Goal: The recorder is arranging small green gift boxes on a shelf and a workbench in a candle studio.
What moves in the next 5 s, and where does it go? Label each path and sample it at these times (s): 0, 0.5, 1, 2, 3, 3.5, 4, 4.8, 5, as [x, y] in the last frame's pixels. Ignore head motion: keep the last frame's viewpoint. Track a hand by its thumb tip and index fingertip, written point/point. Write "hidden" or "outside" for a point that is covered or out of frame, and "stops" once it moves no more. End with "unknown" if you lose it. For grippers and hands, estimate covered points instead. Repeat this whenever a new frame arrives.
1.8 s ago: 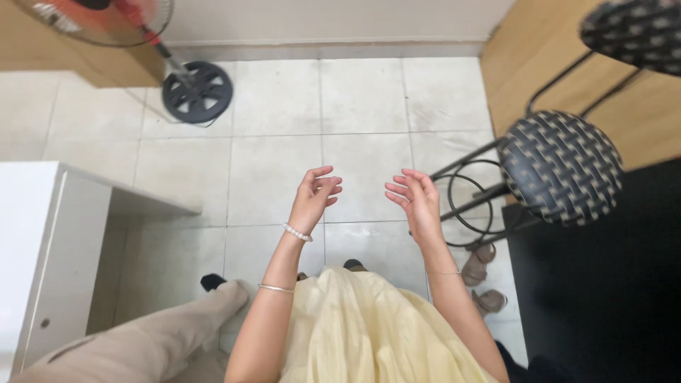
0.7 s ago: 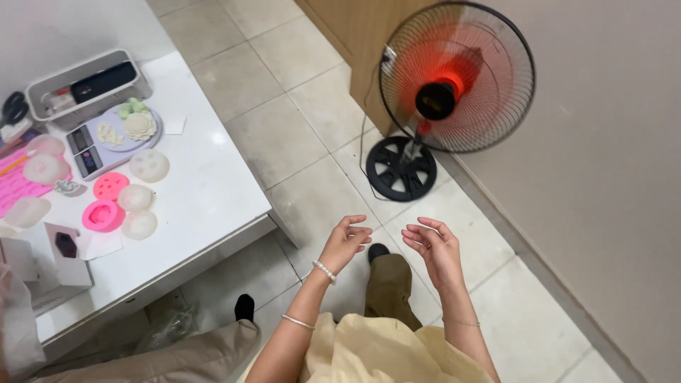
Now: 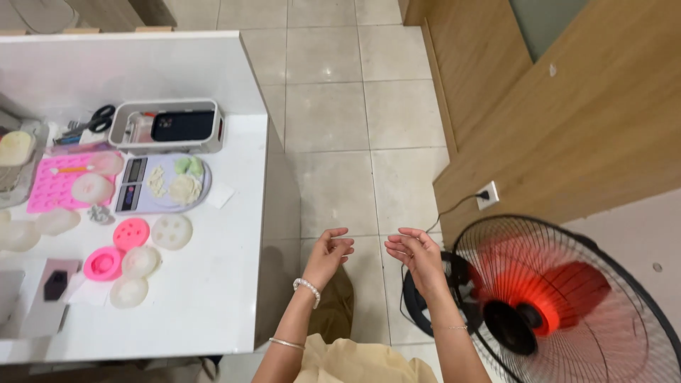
left hand: [345, 243]/[346, 231] [359, 85]/[362, 83] outside outside outside outside outside outside outside
right hand: [406, 237]/[401, 231] [403, 86]/[399, 85] outside outside outside outside outside outside outside

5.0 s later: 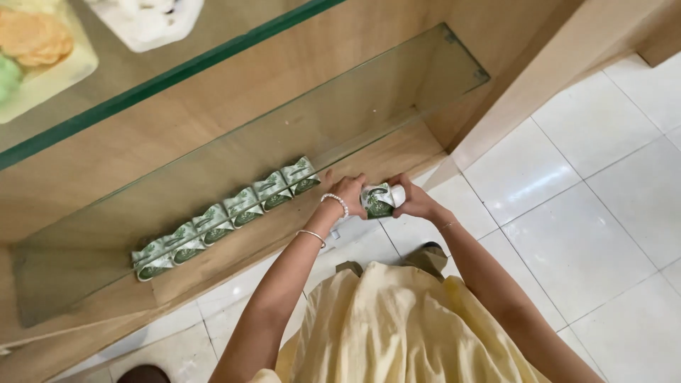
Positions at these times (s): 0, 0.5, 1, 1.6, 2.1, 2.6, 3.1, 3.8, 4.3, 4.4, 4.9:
small green gift box: [380, 200] [577, 192] outside outside outside outside outside outside outside outside outside
left hand: [364, 220]/[365, 185] [553, 191]/[547, 172] outside outside outside outside outside outside outside outside outside
right hand: [395, 214]/[391, 180] [589, 198]/[577, 188] outside outside outside outside outside outside outside outside outside

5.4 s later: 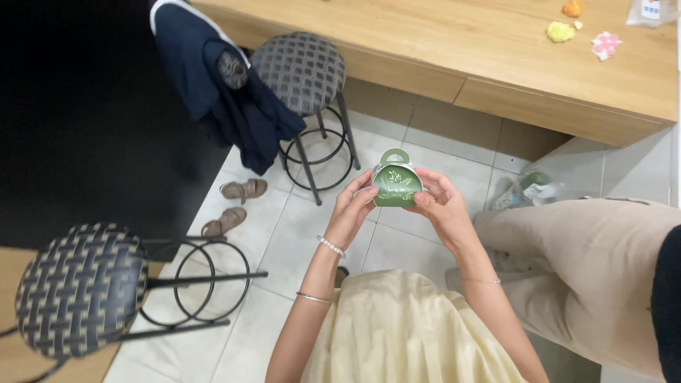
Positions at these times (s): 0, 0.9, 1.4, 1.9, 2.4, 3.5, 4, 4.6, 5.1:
small green gift box: [396, 184] outside outside outside outside outside outside hidden hidden
left hand: [372, 188]/[375, 172] [433, 4]/[431, 2] outside outside outside [413, 54]/[406, 48] [373, 117]/[367, 111] [369, 356]/[356, 369] outside
right hand: [418, 195]/[417, 173] [466, 4]/outside outside outside outside [446, 47]/[442, 47] [367, 80]/[361, 83] [314, 298]/[310, 304] outside

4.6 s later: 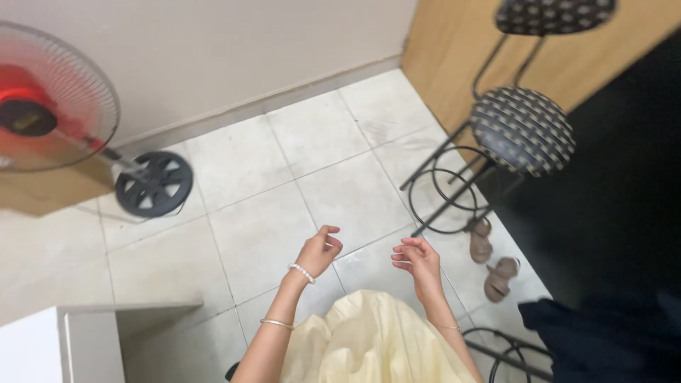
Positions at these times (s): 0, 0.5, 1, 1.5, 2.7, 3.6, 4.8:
left hand: [339, 249]/[339, 234] [227, 202]/[220, 197] [109, 224]/[96, 226] outside outside outside outside
right hand: [406, 248]/[404, 242] [280, 146]/[275, 146] [140, 159]/[136, 162] outside outside outside outside

